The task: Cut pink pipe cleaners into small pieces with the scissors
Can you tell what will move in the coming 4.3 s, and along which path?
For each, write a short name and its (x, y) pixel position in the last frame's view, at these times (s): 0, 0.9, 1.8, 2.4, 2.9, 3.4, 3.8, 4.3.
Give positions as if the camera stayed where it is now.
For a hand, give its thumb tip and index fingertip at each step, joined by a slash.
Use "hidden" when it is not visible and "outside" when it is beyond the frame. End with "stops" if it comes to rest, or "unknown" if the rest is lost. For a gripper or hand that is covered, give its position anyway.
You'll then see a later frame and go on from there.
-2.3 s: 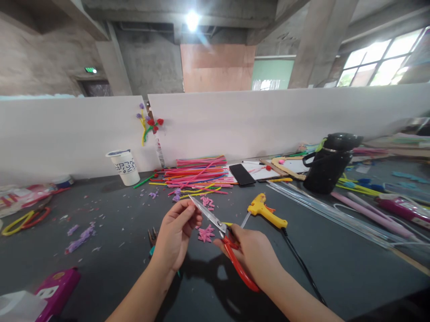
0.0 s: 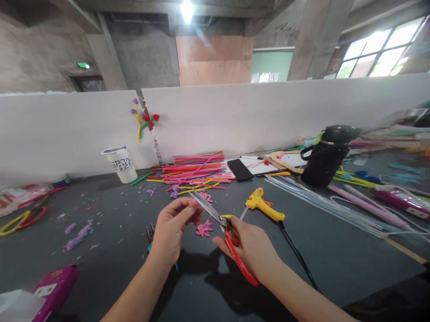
red and yellow handled scissors: (224, 224) (218, 225) (221, 225) (222, 225) (234, 214) (235, 208) (236, 207) (216, 225)
small pink pipe cleaner piece: (195, 205) (189, 203) (187, 201) (188, 200) (213, 223) (222, 230) (218, 224) (186, 205)
left hand: (196, 206)/(195, 207) (192, 205)/(193, 205) (191, 204)/(191, 202) (191, 204)/(192, 203) (213, 219)/(212, 222) (221, 229)/(225, 236) (219, 225)/(218, 229) (191, 207)/(188, 209)
right hand: (217, 238)/(228, 233) (214, 233)/(226, 234) (217, 236)/(229, 236) (218, 234)/(230, 236) (222, 220)/(226, 226) (224, 224)/(225, 227) (223, 219)/(225, 224) (218, 235)/(225, 232)

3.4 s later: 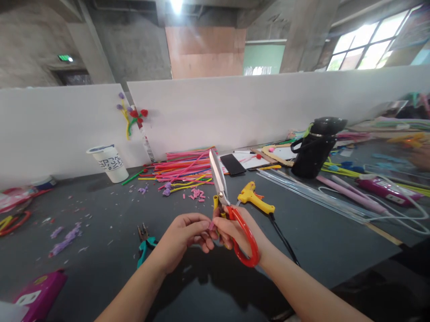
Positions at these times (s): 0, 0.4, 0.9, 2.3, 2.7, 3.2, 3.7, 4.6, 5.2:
red and yellow handled scissors: (225, 203) (226, 202) (208, 220) (208, 220) (213, 218) (211, 219) (210, 219) (215, 217) (228, 198)
small pink pipe cleaner piece: (212, 225) (208, 220) (175, 203) (173, 200) (179, 201) (172, 197) (171, 198) (175, 197) (210, 220)
left hand: (211, 224)/(215, 232) (209, 221)/(208, 225) (180, 205)/(178, 207) (177, 202)/(177, 202) (179, 201)/(179, 201) (175, 200)/(175, 200) (173, 200)/(173, 200) (174, 198)/(175, 199) (210, 221)/(213, 229)
right hand: (214, 220)/(215, 222) (213, 214)/(216, 220) (210, 231)/(217, 228) (209, 230)/(217, 229) (209, 227)/(220, 225) (210, 228)/(223, 227) (208, 230)/(222, 227) (211, 227)/(223, 228) (216, 215)/(215, 219)

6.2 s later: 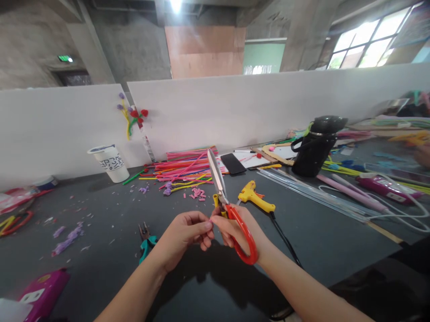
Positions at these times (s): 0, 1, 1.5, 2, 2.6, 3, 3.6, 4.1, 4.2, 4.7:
red and yellow handled scissors: (224, 202) (222, 200) (230, 193) (226, 196) (215, 201) (228, 195) (214, 207) (211, 218) (211, 218) (222, 209)
small pink pipe cleaner piece: hidden hidden hidden (196, 204) (208, 222) (202, 215) (209, 223) (179, 198) (178, 198) (211, 226)
left hand: (214, 224)/(212, 232) (178, 211)/(181, 210) (209, 199)/(208, 194) (197, 206)/(197, 200) (213, 224)/(205, 213) (202, 214)/(202, 215) (211, 224)/(211, 225) (182, 201)/(183, 200) (181, 200)/(182, 201) (209, 231)/(213, 231)
right hand: (211, 216)/(214, 218) (226, 210)/(227, 205) (229, 203)/(233, 203) (221, 206)/(228, 214) (209, 218)/(213, 221) (218, 209)/(220, 212) (210, 221)/(215, 222) (211, 229)/(217, 222) (211, 230)/(218, 223) (213, 221)/(217, 223)

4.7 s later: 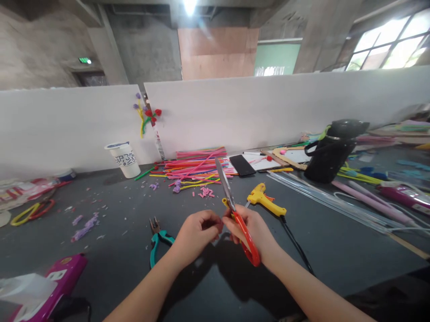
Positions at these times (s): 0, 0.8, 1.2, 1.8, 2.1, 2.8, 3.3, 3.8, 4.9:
red and yellow handled scissors: (232, 208) (232, 205) (235, 202) (225, 208) (225, 210) (219, 217) (220, 217) (220, 217) (233, 200)
small pink pipe cleaner piece: (221, 224) (222, 222) (219, 218) (220, 224) (197, 199) (189, 195) (188, 194) (188, 194) (220, 222)
left hand: (219, 229)/(223, 229) (224, 226)/(224, 234) (221, 224)/(222, 220) (222, 225)/(222, 224) (201, 203)/(200, 202) (190, 197)/(192, 196) (190, 197)/(193, 196) (190, 196)/(193, 196) (222, 225)/(223, 230)
right hand: (223, 219)/(227, 222) (220, 216)/(223, 217) (230, 216)/(231, 217) (221, 219)/(226, 223) (219, 224)/(226, 222) (219, 227)/(229, 225) (219, 227)/(230, 226) (218, 227)/(230, 227) (221, 215)/(223, 218)

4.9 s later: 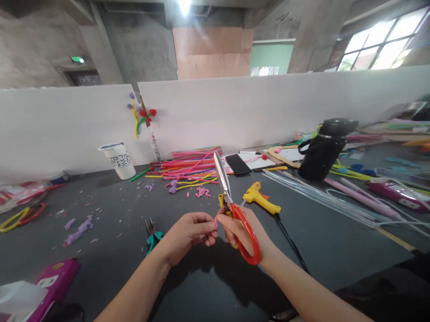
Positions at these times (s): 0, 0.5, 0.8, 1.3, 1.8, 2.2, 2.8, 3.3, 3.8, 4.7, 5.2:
red and yellow handled scissors: (228, 199) (224, 205) (225, 201) (222, 204) (218, 197) (196, 197) (196, 222) (196, 223) (196, 223) (197, 221) (202, 210)
small pink pipe cleaner piece: (216, 222) (217, 225) (217, 223) (217, 224) (183, 194) (164, 193) (162, 201) (158, 202) (158, 202) (159, 201) (185, 218)
left hand: (218, 225)/(218, 230) (218, 228)/(220, 231) (217, 223)/(216, 225) (215, 227)/(217, 227) (188, 196)/(188, 198) (166, 196)/(166, 197) (163, 206)/(165, 205) (160, 204)/(162, 206) (161, 204)/(163, 205) (160, 203)/(164, 203) (185, 219)/(188, 225)
right hand: (217, 214)/(219, 218) (215, 221)/(218, 221) (218, 220)/(220, 221) (219, 221)/(221, 224) (220, 216)/(224, 215) (205, 213)/(208, 207) (193, 241)/(203, 230) (193, 239)/(205, 230) (194, 238)/(206, 230) (193, 237)/(205, 231) (192, 226)/(199, 228)

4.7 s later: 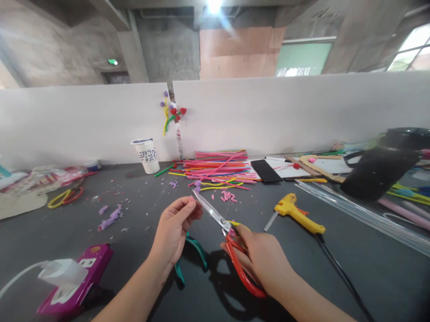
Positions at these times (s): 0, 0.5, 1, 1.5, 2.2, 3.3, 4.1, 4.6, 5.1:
red and yellow handled scissors: (227, 227) (237, 216) (232, 215) (227, 215) (224, 226) (224, 227) (235, 206) (226, 225) (225, 227)
small pink pipe cleaner piece: (193, 200) (220, 223) (226, 234) (207, 210) (193, 201) (191, 200) (219, 222) (193, 198) (192, 199)
left hand: (195, 202)/(198, 203) (221, 224)/(223, 231) (227, 239)/(231, 239) (209, 213)/(208, 216) (195, 204)/(196, 204) (194, 203)/(194, 202) (219, 223)/(221, 228) (194, 203)/(196, 202) (193, 203)/(194, 204)
right hand: (225, 243)/(236, 239) (227, 233)/(234, 236) (226, 235)/(230, 236) (222, 237)/(220, 234) (221, 239)/(232, 236) (221, 240)/(230, 234) (224, 221)/(225, 227) (219, 241)/(232, 237) (219, 241)/(232, 236)

